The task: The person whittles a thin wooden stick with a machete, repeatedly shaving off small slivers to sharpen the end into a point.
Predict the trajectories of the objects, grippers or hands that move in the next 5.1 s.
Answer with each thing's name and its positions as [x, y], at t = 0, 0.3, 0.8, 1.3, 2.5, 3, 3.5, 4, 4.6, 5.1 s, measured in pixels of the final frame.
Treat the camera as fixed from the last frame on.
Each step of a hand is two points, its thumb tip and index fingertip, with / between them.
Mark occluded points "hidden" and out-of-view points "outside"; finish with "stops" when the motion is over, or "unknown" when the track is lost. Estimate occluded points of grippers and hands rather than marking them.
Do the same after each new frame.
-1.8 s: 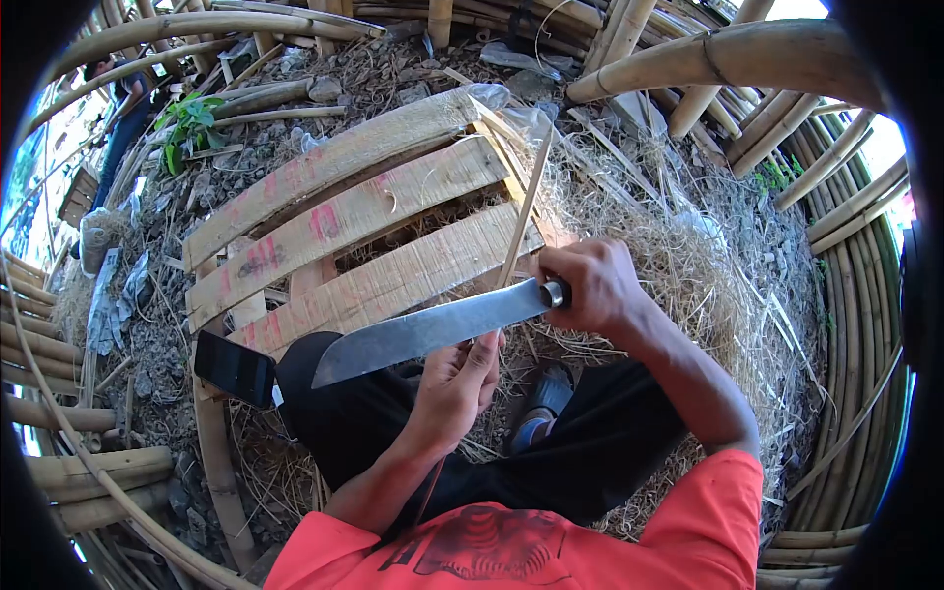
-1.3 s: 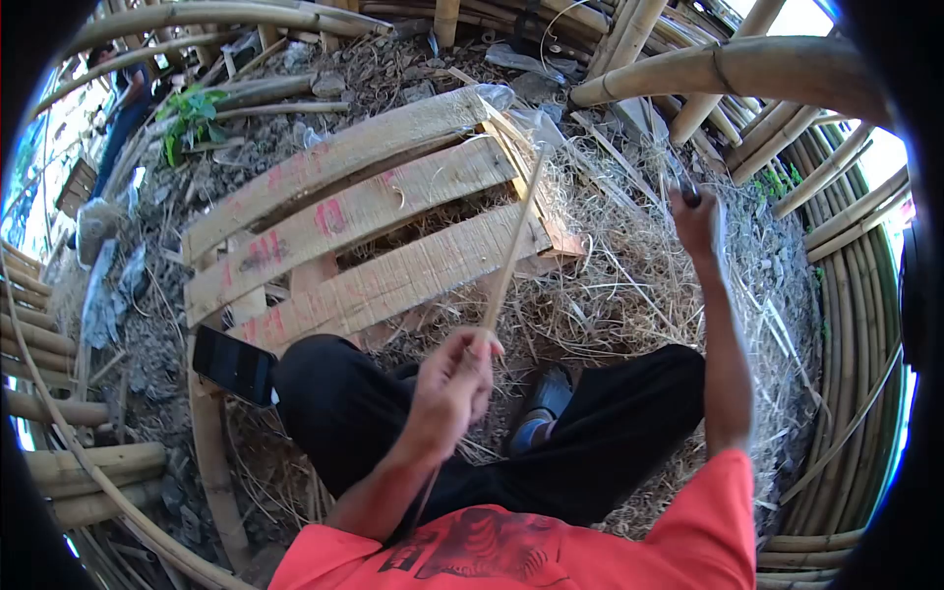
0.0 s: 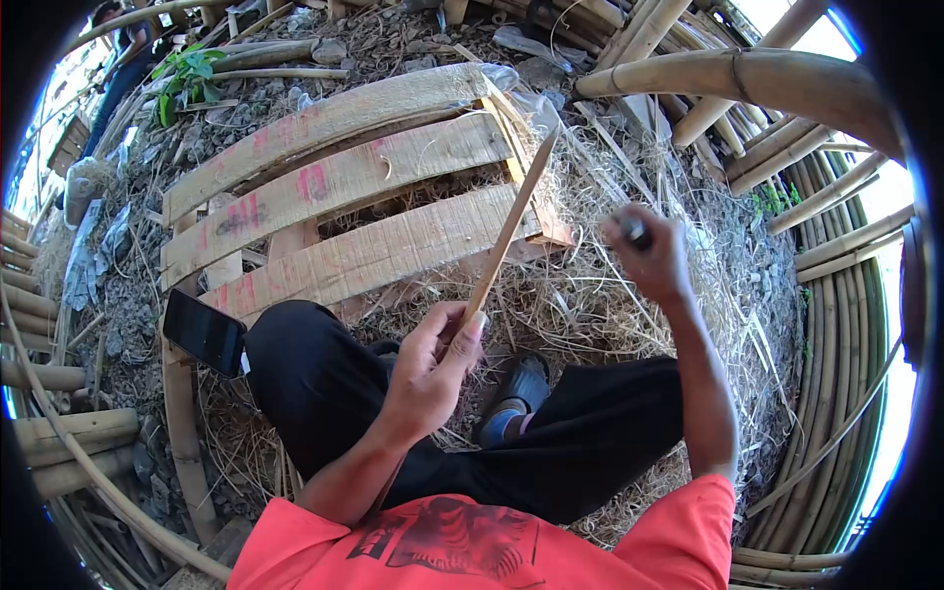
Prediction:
thin wooden stick: [474, 308] [491, 306] [483, 304] [496, 301] [511, 315] [503, 323] [481, 303] [471, 323] [487, 315] [482, 312]
machete with black handle: [627, 218] [451, 310] [663, 125] [460, 298] [647, 123] [652, 126] [477, 251] [500, 213] [468, 265] [670, 157]
left hand: [478, 325]/[486, 319] [485, 337]/[490, 330] [478, 325]/[492, 313] [488, 341]/[491, 308] [499, 351]/[502, 310] [503, 351]/[502, 308] [477, 327]/[477, 299] [486, 356]/[505, 350] [483, 337]/[492, 310] [474, 339]/[479, 308]
right hand: [606, 229]/[611, 226] [553, 287]/[547, 271] [651, 195]/[653, 204] [555, 288]/[559, 274] [617, 204]/[615, 163] [617, 206]/[613, 163] [571, 274]/[571, 252] [585, 238]/[589, 250] [559, 266]/[567, 266] [670, 189]/[670, 206]

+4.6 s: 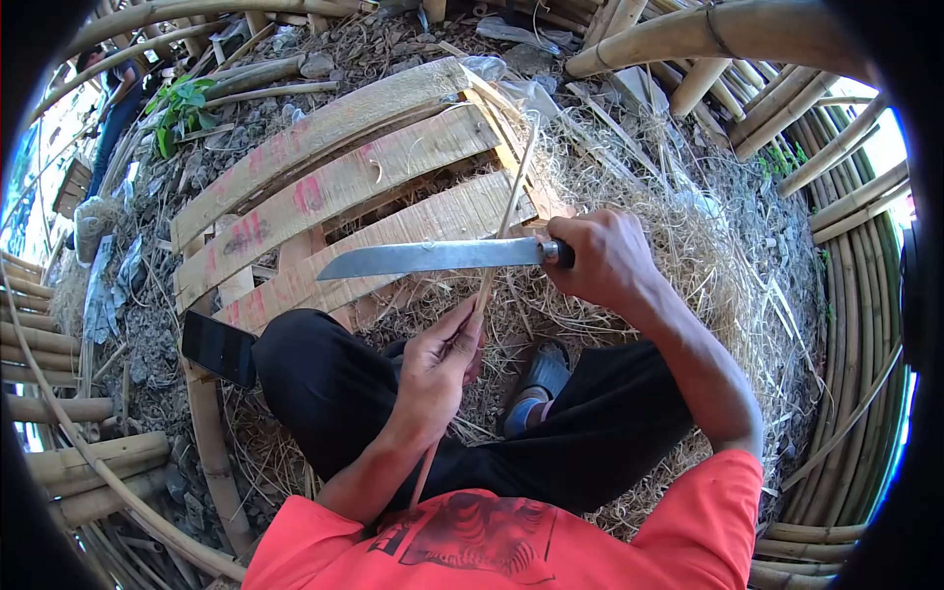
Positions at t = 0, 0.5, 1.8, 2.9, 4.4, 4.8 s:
thin wooden stick: [481, 302] [475, 299] [481, 294] [473, 300] [481, 295] [464, 293]
machete with black handle: [460, 255] [658, 123] [651, 160] [495, 194] [480, 233] [663, 122]
left hand: [478, 325]/[488, 297] [468, 327]/[473, 296] [474, 305]/[488, 320] [474, 311]/[482, 320] [477, 310]/[486, 327] [455, 305]/[470, 325]
right hand: [551, 246]/[560, 245] [662, 155]/[666, 173] [643, 187]/[648, 197] [584, 204]/[592, 212] [572, 226]/[576, 226] [669, 165]/[672, 182]

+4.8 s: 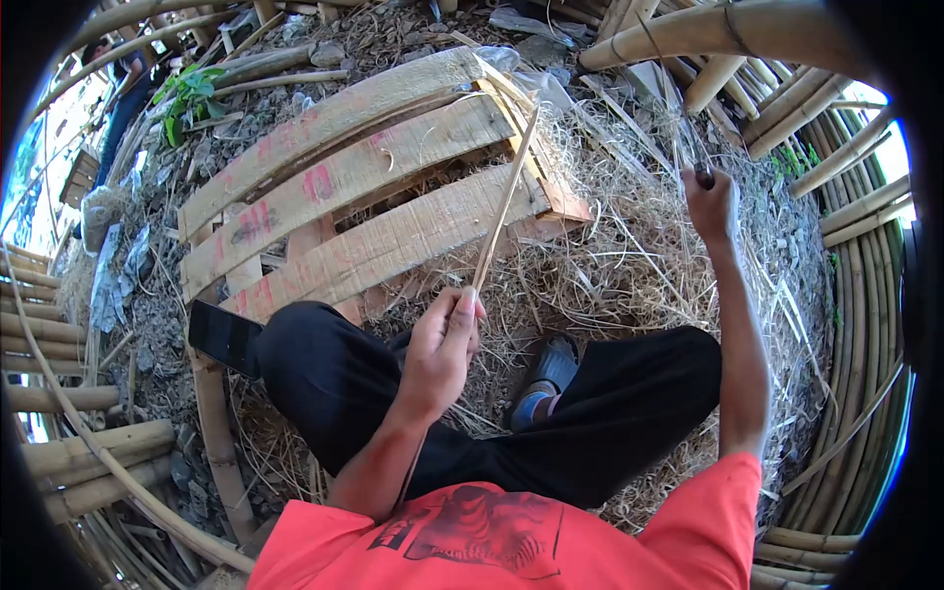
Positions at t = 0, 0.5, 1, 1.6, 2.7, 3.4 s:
thin wooden stick: [476, 286] [494, 298] [491, 292] [494, 296] [488, 289] [479, 310]
machete with black handle: [680, 118] [475, 262] [684, 109] [480, 280] [492, 248] [607, 109]
left hand: [467, 298]/[482, 319] [488, 311]/[493, 328] [480, 303]/[492, 325] [492, 304]/[500, 322] [485, 294]/[501, 314] [484, 323]/[479, 322]
right hand: [685, 161]/[687, 179] [575, 245]/[573, 243] [682, 162]/[690, 180] [568, 253]/[571, 242] [601, 268]/[610, 257] [665, 165]/[670, 176]

